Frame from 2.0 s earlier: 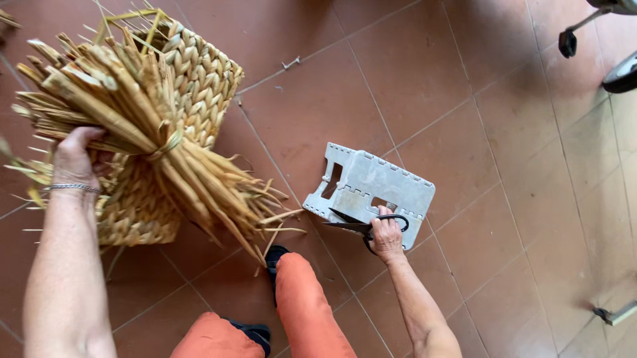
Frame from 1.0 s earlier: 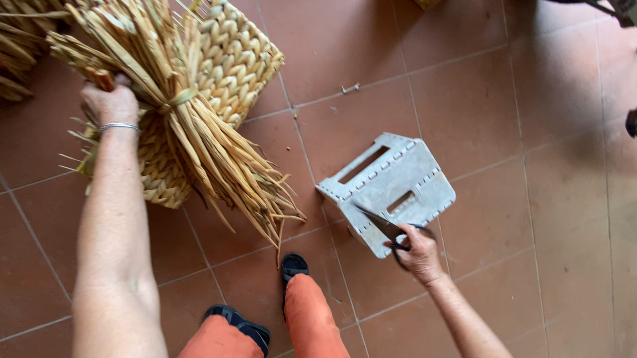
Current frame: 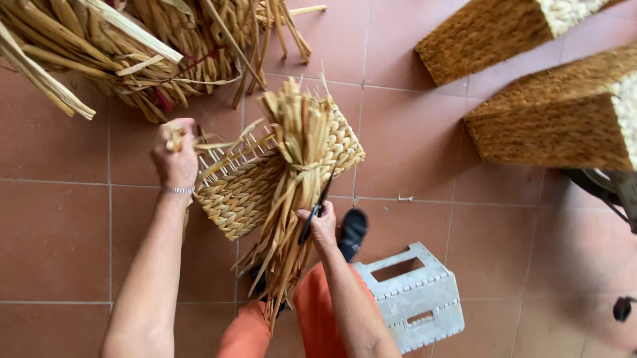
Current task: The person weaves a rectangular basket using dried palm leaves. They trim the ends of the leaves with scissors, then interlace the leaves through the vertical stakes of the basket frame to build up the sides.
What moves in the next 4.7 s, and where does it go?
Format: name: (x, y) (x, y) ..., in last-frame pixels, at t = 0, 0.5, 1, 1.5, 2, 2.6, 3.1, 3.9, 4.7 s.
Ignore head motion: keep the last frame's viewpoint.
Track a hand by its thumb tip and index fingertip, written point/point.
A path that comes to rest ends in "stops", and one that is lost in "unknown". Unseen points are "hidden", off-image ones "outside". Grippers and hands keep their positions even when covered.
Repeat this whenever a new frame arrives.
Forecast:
unfinished rectangular woven basket: (269, 174) (254, 166) (236, 162) (243, 182) (265, 180) (302, 174) (317, 190) (294, 176) (340, 198)
tied bundle of dried leaves: (302, 179) (370, 107) (405, 69) (380, 109) stops
black scissors: (317, 209) (405, 132) (426, 72) (355, 95) (346, 116) (410, 127) (425, 159) (627, 110) hidden
small bunch of loose leaf strips: (179, 141) (162, 192) (152, 175) (149, 221) (161, 261) (222, 258) (258, 246) (257, 230) (258, 271)
left hand: (186, 129)/(187, 122) (221, 214)/(216, 182) (211, 210)/(199, 175) (157, 222)/(141, 225) (172, 231)/(177, 236) (225, 224)/(219, 219) (247, 208)/(242, 208) (243, 211)/(231, 204) (235, 210)/(249, 219)
right hand: (299, 211)/(312, 202) (383, 145)/(394, 130) (424, 86)/(436, 75) (345, 109)/(352, 102) (337, 135)/(346, 118) (390, 144)/(404, 131) (416, 162)/(421, 153) (629, 142)/outside (341, 225)/(328, 210)

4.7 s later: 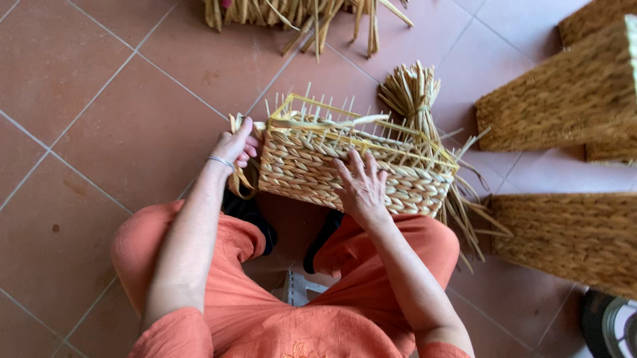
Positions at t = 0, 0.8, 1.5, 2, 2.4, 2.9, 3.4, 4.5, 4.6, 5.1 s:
unfinished rectangular woven basket: (353, 167) (355, 165) (363, 160) stops
small bunch of loose leaf strips: (239, 164) (139, 189) (147, 202) stops
long dried leaf strand: (343, 123) (258, 138) (177, 151) (417, 125) (385, 171) (324, 177) (319, 189) (364, 145) (384, 151) (329, 145)
left hand: (251, 122)/(255, 147) (188, 152)/(157, 140) (273, 127)/(271, 123) (290, 128)/(289, 120) (294, 133)/(300, 122) (296, 132)/(297, 133) (298, 116)/(294, 114) (306, 134)/(306, 128) (303, 133)/(304, 132) (314, 121)/(314, 100)
right hand: (340, 193)/(338, 163) (306, 138)/(310, 134) (308, 155)/(316, 156) (302, 141)/(310, 137) (298, 150)/(294, 136) (317, 136)/(335, 136) (317, 145)/(329, 150) (337, 138)/(346, 132) (326, 136)/(342, 136) (325, 165)/(341, 153)

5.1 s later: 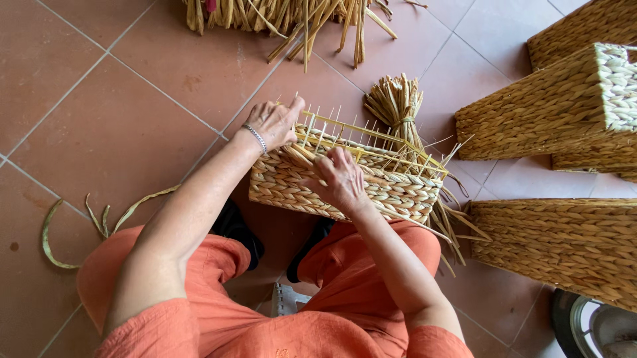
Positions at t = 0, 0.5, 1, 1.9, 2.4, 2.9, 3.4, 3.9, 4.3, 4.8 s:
long dried leaf strand: (309, 159) (399, 158) (394, 165) (322, 159) (401, 188) (396, 218) (385, 216) (389, 210) (412, 187) (385, 184)
left hand: (293, 134)/(293, 112) (291, 148)/(309, 143) (294, 148)/(297, 147) (301, 142)/(302, 142) (300, 149)/(314, 136) (309, 149)/(314, 143) (306, 141)/(306, 139) (313, 146)/(324, 140) (320, 163)/(317, 155) (317, 148)/(311, 151)
right hand: (305, 182)/(321, 169) (329, 147)/(341, 149) (313, 153)/(332, 152) (323, 175)/(328, 161) (338, 154)/(345, 154) (325, 159)/(339, 156) (329, 165)/(340, 168) (346, 183)/(352, 183) (356, 154)/(363, 156) (335, 159)/(346, 162)

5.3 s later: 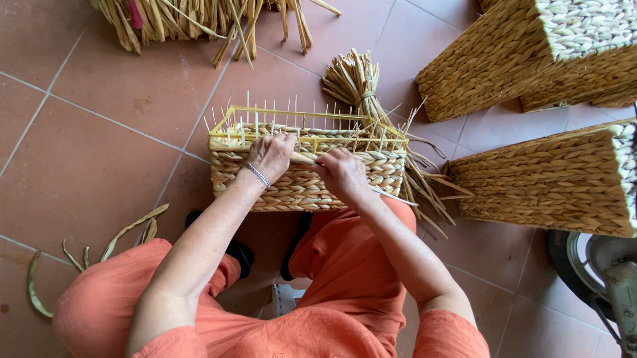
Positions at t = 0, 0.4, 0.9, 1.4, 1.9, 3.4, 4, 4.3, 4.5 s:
unfinished rectangular woven basket: (307, 166) (307, 162) (306, 162) (295, 155) (303, 145) (283, 119) (304, 101) stops
tied bundle of dried leaves: (373, 109) (373, 109) (373, 109) (373, 109) (370, 123) (436, 170) (448, 154) (441, 177) (445, 191)
long dried leaf strand: (353, 179) (361, 186) (319, 168) (344, 180) (364, 173) (344, 106) (356, 69) stops
left hand: (286, 143)/(288, 143) (303, 163)/(298, 153) (292, 152)/(288, 151) (280, 134)/(285, 125) (282, 150)/(282, 140) (274, 120)/(278, 83) (331, 128)/(333, 116) (432, 166)/(423, 144) (435, 180)/(427, 162)
right hand: (311, 165)/(318, 162) (310, 137)/(323, 139) (305, 146)/(324, 146) (380, 127)/(383, 133) (380, 115)/(391, 104) (460, 202)/(457, 178) (459, 200)/(467, 172) (444, 227)/(449, 200) (474, 212)/(473, 190)

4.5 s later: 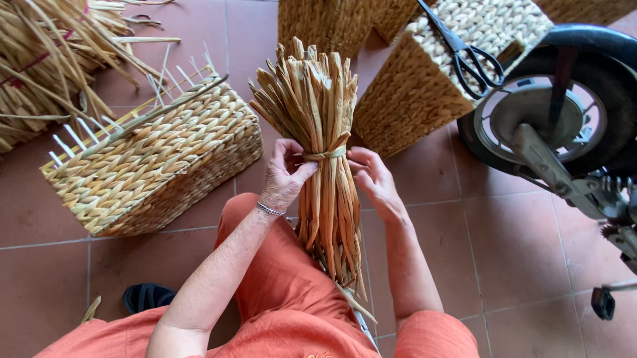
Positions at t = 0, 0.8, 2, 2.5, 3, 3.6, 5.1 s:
unfinished rectangular woven basket: (154, 157) (154, 157) (154, 157) (157, 158) (170, 167) (188, 183) (176, 199)
tied bundle of dried leaves: (324, 169) (333, 174) (385, 178) (367, 187) (361, 191) (336, 187) (336, 187)
few long pale leaf strands: hidden hidden hidden hidden hidden (282, 125) (273, 169)
left hand: (315, 163)/(300, 151) (306, 161)/(301, 158) (128, 195)/(119, 187) (108, 209)/(64, 212) (135, 218)/(78, 223) (153, 232)/(107, 238) (174, 204)/(174, 202)
right hand: (357, 174)/(355, 152) (360, 146)/(355, 149) (370, 180)/(366, 134) (336, 174)/(340, 170) (318, 169)/(318, 168) (278, 129)/(281, 128) (181, 190)/(185, 182)

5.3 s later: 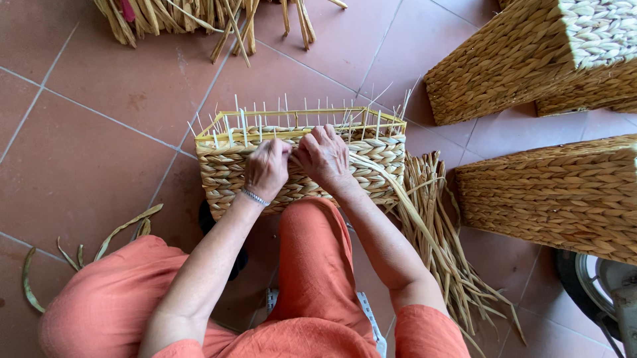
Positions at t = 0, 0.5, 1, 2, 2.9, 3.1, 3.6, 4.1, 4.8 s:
few long pale leaf strands: (390, 181) (345, 169) (385, 191) (383, 192) (382, 199) (384, 202) (320, 162) (343, 173) (334, 170)
left hand: (285, 145)/(284, 144) (287, 140)/(288, 117) (290, 144)/(290, 135) (294, 134)/(294, 135) (305, 136)/(308, 132) (320, 127)/(318, 133) (325, 108)/(321, 100) (302, 124)/(314, 100) (309, 130)/(318, 112)
right hand: (295, 151)/(304, 147) (343, 178)/(344, 175) (308, 155)/(299, 145) (308, 154)/(311, 138) (307, 165)/(302, 157) (321, 162)/(319, 156) (324, 139)/(323, 134) (335, 130)/(335, 130) (333, 144)/(336, 141)

